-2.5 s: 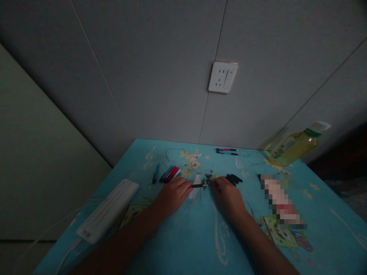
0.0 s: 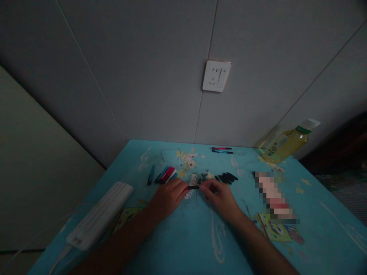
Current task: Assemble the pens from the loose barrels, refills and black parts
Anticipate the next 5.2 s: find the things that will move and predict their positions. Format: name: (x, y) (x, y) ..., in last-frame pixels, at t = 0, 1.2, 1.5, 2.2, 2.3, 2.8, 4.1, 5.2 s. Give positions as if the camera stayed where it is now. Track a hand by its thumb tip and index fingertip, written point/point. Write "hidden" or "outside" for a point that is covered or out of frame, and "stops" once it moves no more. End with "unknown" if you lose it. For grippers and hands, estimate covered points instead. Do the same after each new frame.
pink pen with black grip: (189, 187) (188, 186) (189, 187) (190, 185) (188, 179) (175, 191) (180, 195) (182, 189)
small dark pen tip: (200, 186) (200, 186) hidden hidden hidden hidden (178, 219) (177, 213)
left hand: (187, 192)/(188, 189) (187, 189)/(189, 188) (187, 189)/(188, 189) (185, 186)/(186, 179) (181, 179)/(178, 169) (172, 170)/(166, 170) (181, 178)/(182, 169) (182, 179)/(180, 165)
right hand: (202, 187)/(202, 190) (204, 187)/(201, 187) (201, 190)/(199, 189) (204, 187)/(205, 197) (206, 185)/(206, 196) (187, 208)/(186, 210) (197, 197)/(197, 205) (195, 200)/(197, 207)

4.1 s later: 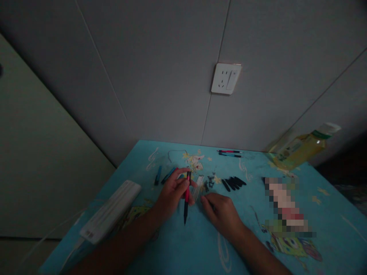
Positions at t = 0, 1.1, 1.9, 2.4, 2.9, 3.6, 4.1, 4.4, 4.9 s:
pink pen with black grip: (187, 197) (187, 191) (199, 186) (221, 165) (232, 157) stops
white pen refill: hidden hidden hidden hidden hidden hidden hidden (195, 199) (194, 214)
left hand: (189, 180)/(189, 171) (189, 181)/(187, 167) (192, 186)/(188, 186) (190, 186)/(194, 182) (194, 195)/(196, 195) (181, 183)/(184, 179) (180, 184)/(183, 181) (179, 184)/(182, 185) (187, 186)/(192, 185)
right hand: (203, 200)/(204, 209) (201, 203)/(204, 211) (211, 191)/(206, 185) (228, 169)/(225, 166) (238, 159)/(236, 157) (219, 188)/(214, 185) (199, 202)/(195, 200) (199, 210)/(194, 207) (196, 220)/(191, 219)

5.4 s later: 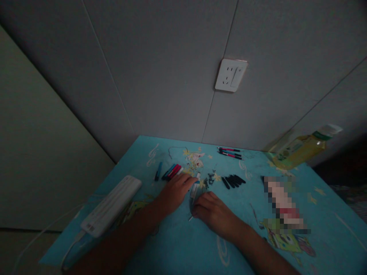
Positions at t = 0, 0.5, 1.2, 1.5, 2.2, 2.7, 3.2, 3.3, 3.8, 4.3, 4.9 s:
blue pen barrel: (196, 182) (194, 179) (194, 185) hidden hidden hidden hidden hidden hidden (199, 192) (199, 193)
white pen refill: (194, 215) (206, 189) (209, 193) (211, 196) (212, 194) (212, 194) (194, 158) (190, 156) (212, 178) (213, 196) (212, 199)
left hand: (188, 185)/(198, 181) (186, 185)/(196, 179) (196, 189)/(192, 189) (196, 191)/(199, 186) (196, 193)/(197, 191) (196, 193)/(197, 193) (195, 194)/(195, 194) (195, 194)/(195, 193) (196, 189)/(197, 186) (198, 196)/(200, 192) (198, 197)/(200, 194)
right hand: (195, 215)/(195, 215) (211, 195)/(204, 188) (209, 193)/(209, 193) (209, 194)/(206, 193) (211, 192)/(210, 192) (210, 194)/(208, 193) (194, 160)/(193, 158) (189, 157)/(190, 157) (205, 175)/(202, 173) (207, 194)/(203, 188) (206, 197)/(200, 185)

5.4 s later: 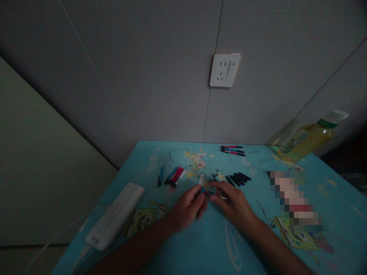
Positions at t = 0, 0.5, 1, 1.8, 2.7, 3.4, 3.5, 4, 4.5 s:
white pen refill: (216, 196) (211, 190) (207, 197) (204, 194) hidden hidden hidden (202, 193) (201, 190)
left hand: (203, 193)/(206, 199) (204, 195)/(205, 195) (203, 199)/(207, 196) (197, 198)/(197, 196) (192, 190)/(192, 192) (194, 193)/(194, 194) (194, 193)/(194, 194) (196, 196)/(195, 198) (195, 193)/(194, 194)
right hand: (211, 197)/(208, 186) (215, 194)/(206, 184) (210, 200)/(205, 182) (213, 194)/(211, 197) (214, 192)/(213, 195) (215, 190)/(212, 192) (215, 190)/(213, 191) (211, 194)/(209, 195) (230, 183)/(232, 181)

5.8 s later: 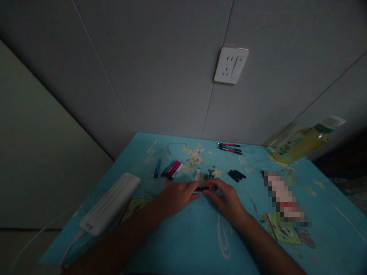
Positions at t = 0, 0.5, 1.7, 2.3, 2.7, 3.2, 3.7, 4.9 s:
blue pen barrel: (194, 190) (193, 190) (196, 190) (192, 185) (191, 184) (192, 185) (195, 185) (196, 173)
black pen grip section: (202, 189) (199, 189) (202, 190) (198, 185) (198, 183) (199, 183) (202, 185) (207, 178)
small dark pen tip: hidden hidden hidden hidden (210, 178) (207, 183) (206, 185) hidden
left hand: (198, 197)/(197, 189) (197, 193)/(196, 189) (197, 194)/(198, 189) (194, 188)/(195, 184) (194, 187)/(193, 185) (195, 188)/(195, 184) (194, 188)/(201, 181) (189, 176)/(192, 166)
right hand: (206, 192)/(205, 185) (205, 190)/(204, 192) (204, 193)/(203, 191) (216, 180)/(212, 178) (214, 181)/(212, 180) (208, 186)/(207, 184) (209, 186)/(207, 187) (213, 180)/(211, 190)

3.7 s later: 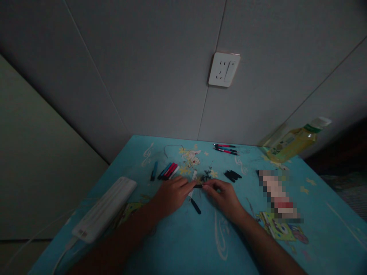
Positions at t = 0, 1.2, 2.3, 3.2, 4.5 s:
blue pen barrel: (192, 186) (193, 175) (186, 183) (188, 194) (191, 185)
black pen grip section: (198, 186) (203, 179) (192, 193) (188, 208) (200, 192)
small dark pen tip: (203, 186) hidden hidden (189, 217) hidden
left hand: (191, 190)/(197, 182) (186, 178)/(189, 168) (183, 172)/(174, 156) (192, 182)/(189, 168) (191, 180)/(180, 169)
right hand: (206, 187)/(204, 189) (209, 181)/(207, 192) (196, 200)/(191, 214) (208, 187)/(207, 195) (201, 196)/(195, 194)

